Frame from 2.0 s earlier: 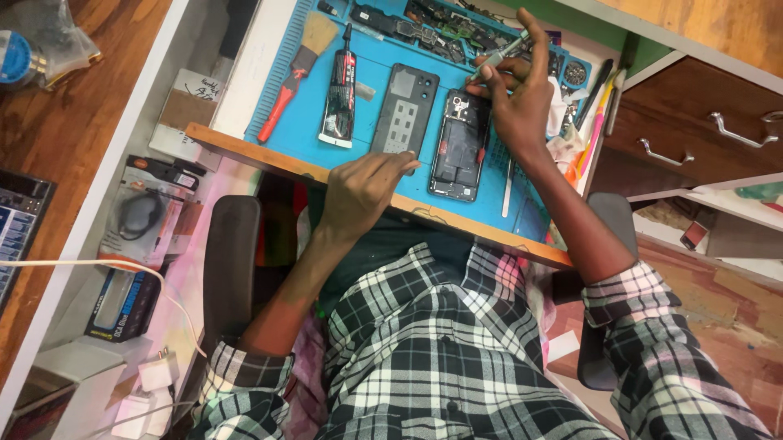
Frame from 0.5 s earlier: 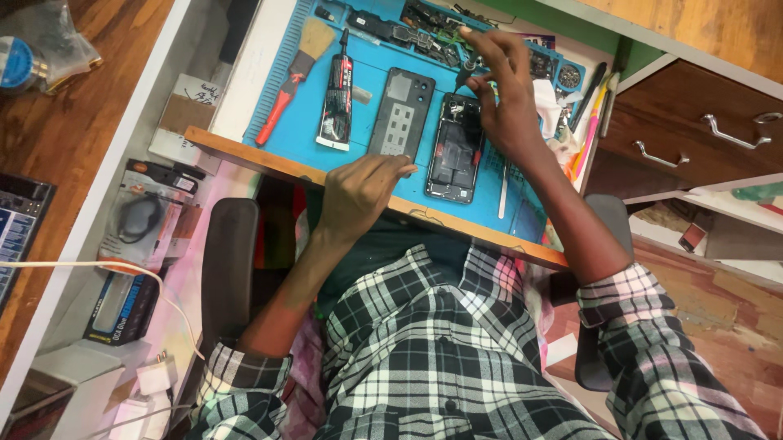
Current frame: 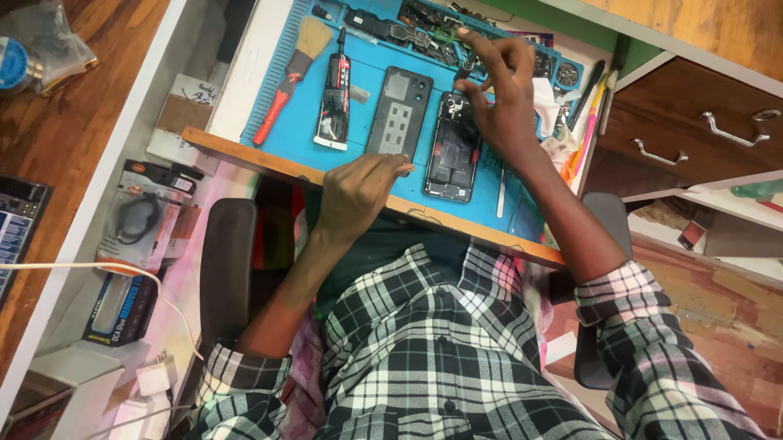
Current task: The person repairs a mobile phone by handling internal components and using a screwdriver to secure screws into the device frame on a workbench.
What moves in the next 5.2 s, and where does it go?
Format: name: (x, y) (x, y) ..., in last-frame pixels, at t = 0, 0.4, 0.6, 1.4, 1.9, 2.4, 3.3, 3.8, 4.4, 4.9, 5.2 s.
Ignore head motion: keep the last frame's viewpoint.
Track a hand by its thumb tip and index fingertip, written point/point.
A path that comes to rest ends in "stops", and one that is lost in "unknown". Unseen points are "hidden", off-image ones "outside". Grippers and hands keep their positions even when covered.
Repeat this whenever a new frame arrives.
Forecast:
small green precision screwdriver: (465, 59) (473, 59) (466, 63) (457, 116) (446, 132) (447, 132) (519, 76) (508, 66) (500, 66) (490, 65) (480, 67)
right hand: (457, 81)/(465, 33) (468, 79)/(487, 22) (464, 81)/(471, 28) (450, 133)/(491, 75) (435, 145)/(476, 88) (436, 143)/(478, 88) (503, 86)/(561, 44) (493, 74)/(541, 26) (493, 76)/(531, 24) (483, 78)/(508, 27) (479, 84)/(491, 37)

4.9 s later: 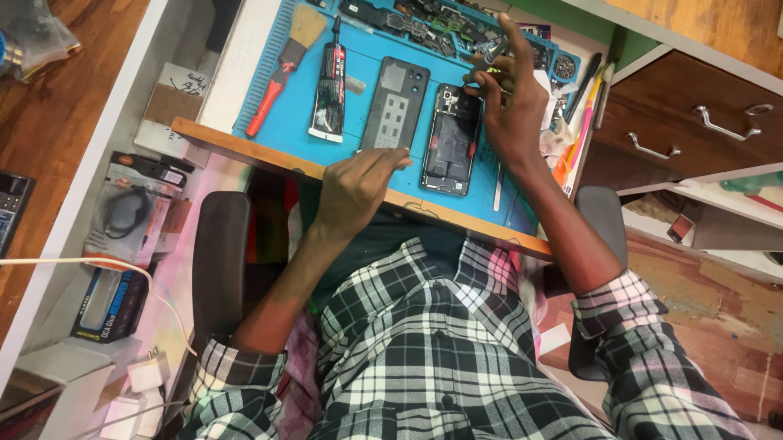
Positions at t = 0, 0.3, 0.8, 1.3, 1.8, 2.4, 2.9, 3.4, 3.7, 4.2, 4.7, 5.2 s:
small green precision screwdriver: (488, 56) (479, 57) (479, 56) (482, 52) (515, 56) (457, 137) (456, 138) (541, 70) (513, 65) (508, 63) stops
left hand: (403, 163)/(403, 152) (405, 164)/(404, 157) (409, 165)/(399, 160) (411, 168)/(401, 162) (423, 180)/(413, 173) (416, 174)/(411, 165) (416, 177)/(409, 164) (412, 171)/(407, 165) (417, 170)/(408, 166) (418, 171)/(407, 168) (416, 168)/(408, 167) (432, 153)/(420, 139)
right hand: (482, 69)/(508, 16) (477, 75)/(491, 27) (480, 71)/(486, 19) (472, 76)/(494, 21) (494, 65)/(549, 10) (453, 147)/(487, 95) (447, 149)/(484, 95) (538, 70)/(572, 35) (503, 59)/(534, 34) (497, 60)/(534, 27) (492, 62)/(545, 16) (492, 69)/(534, 26)

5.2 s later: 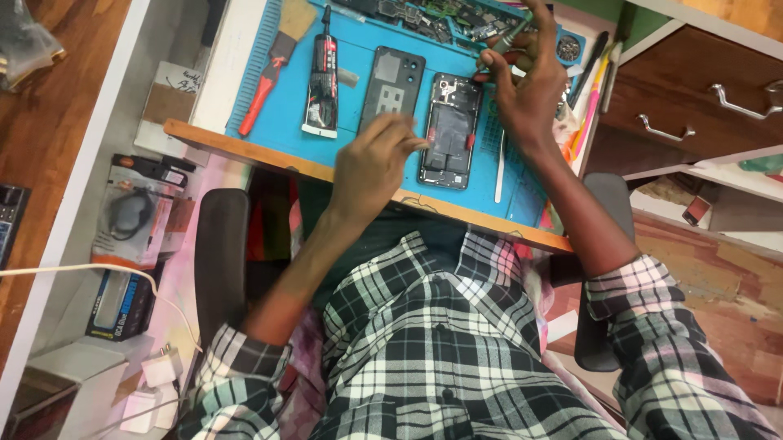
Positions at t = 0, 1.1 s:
left hand: (426, 142)/(413, 128) (473, 113)/(471, 76)
right hand: (488, 51)/(530, 2) (496, 55)/(546, 7)

